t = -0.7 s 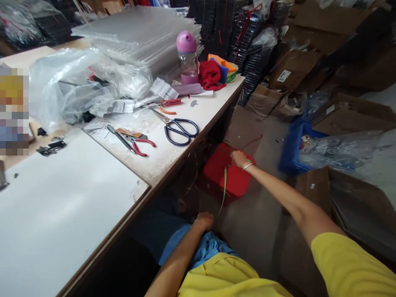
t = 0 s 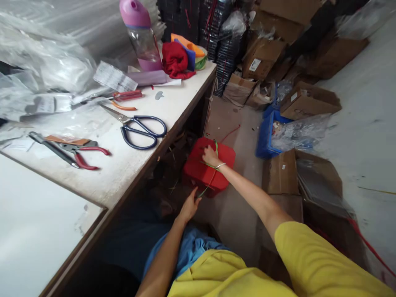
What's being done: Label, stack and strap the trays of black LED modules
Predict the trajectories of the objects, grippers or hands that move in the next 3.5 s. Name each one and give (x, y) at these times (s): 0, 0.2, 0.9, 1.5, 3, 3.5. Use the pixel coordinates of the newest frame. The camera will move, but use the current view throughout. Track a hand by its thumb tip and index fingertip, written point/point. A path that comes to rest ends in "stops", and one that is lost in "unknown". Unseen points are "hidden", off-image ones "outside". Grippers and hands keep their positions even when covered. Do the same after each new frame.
green plastic strap: (213, 167) (215, 167) (216, 168) (208, 164) (212, 167) (207, 163)
left hand: (199, 198)/(197, 187) (198, 201)/(193, 184) (202, 197)/(203, 190) (201, 196)/(201, 186) (200, 189)/(203, 183) (199, 189)/(203, 182)
right hand: (200, 153)/(201, 149) (228, 148)/(230, 146) (231, 178)/(230, 176) (209, 151)/(211, 151) (196, 195)/(196, 193) (227, 175)/(225, 174)

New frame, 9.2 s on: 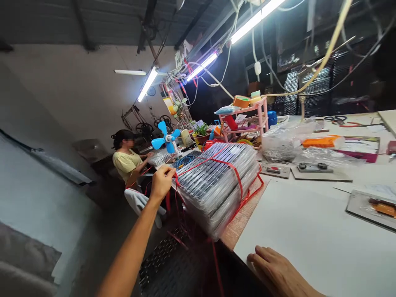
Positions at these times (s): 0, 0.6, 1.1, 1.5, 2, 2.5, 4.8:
red plastic strap: (192, 169) (195, 170) (194, 166) (202, 160) (220, 158) (240, 169) (266, 185)
left hand: (176, 168)/(175, 174) (183, 177)/(183, 179) (171, 153)/(175, 162) (191, 135)/(189, 127) (215, 153)/(213, 149) (233, 168)/(229, 176) (167, 199)/(169, 189)
right hand: (258, 267)/(258, 277) (256, 268)/(256, 277) (256, 267)/(257, 278) (256, 267)/(255, 275) (258, 269)/(256, 272) (258, 268)/(255, 268) (241, 143)/(242, 143)

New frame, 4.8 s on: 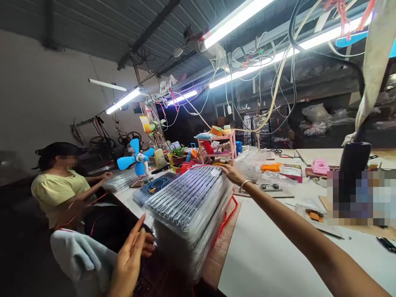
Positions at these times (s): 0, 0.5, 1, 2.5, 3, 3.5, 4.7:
single tray of black LED modules: (186, 195) (175, 217) outside (341, 287) (341, 287) (341, 287) (354, 292)
clear plastic tray lid: (186, 192) (175, 214) outside (327, 271) hidden hidden (336, 286)
left hand: (142, 232)/(141, 219) (134, 223)/(135, 216) (236, 269)/(230, 250) (275, 285)/(260, 245) unknown
right hand: (219, 166)/(219, 166) (220, 184)/(227, 189) outside outside outside outside outside

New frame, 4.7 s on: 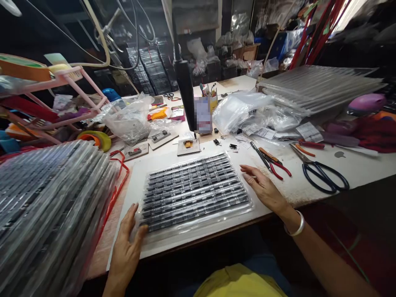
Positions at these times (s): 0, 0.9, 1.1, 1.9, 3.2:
left hand: (146, 222)/(136, 203) (140, 210)/(142, 197) (140, 207)/(143, 195) (103, 220)/(118, 203) (140, 208)/(142, 195)
right hand: (243, 174)/(239, 167) (234, 177)/(227, 168) (233, 178)/(226, 168) (233, 178)/(227, 168) (230, 177)/(225, 167)

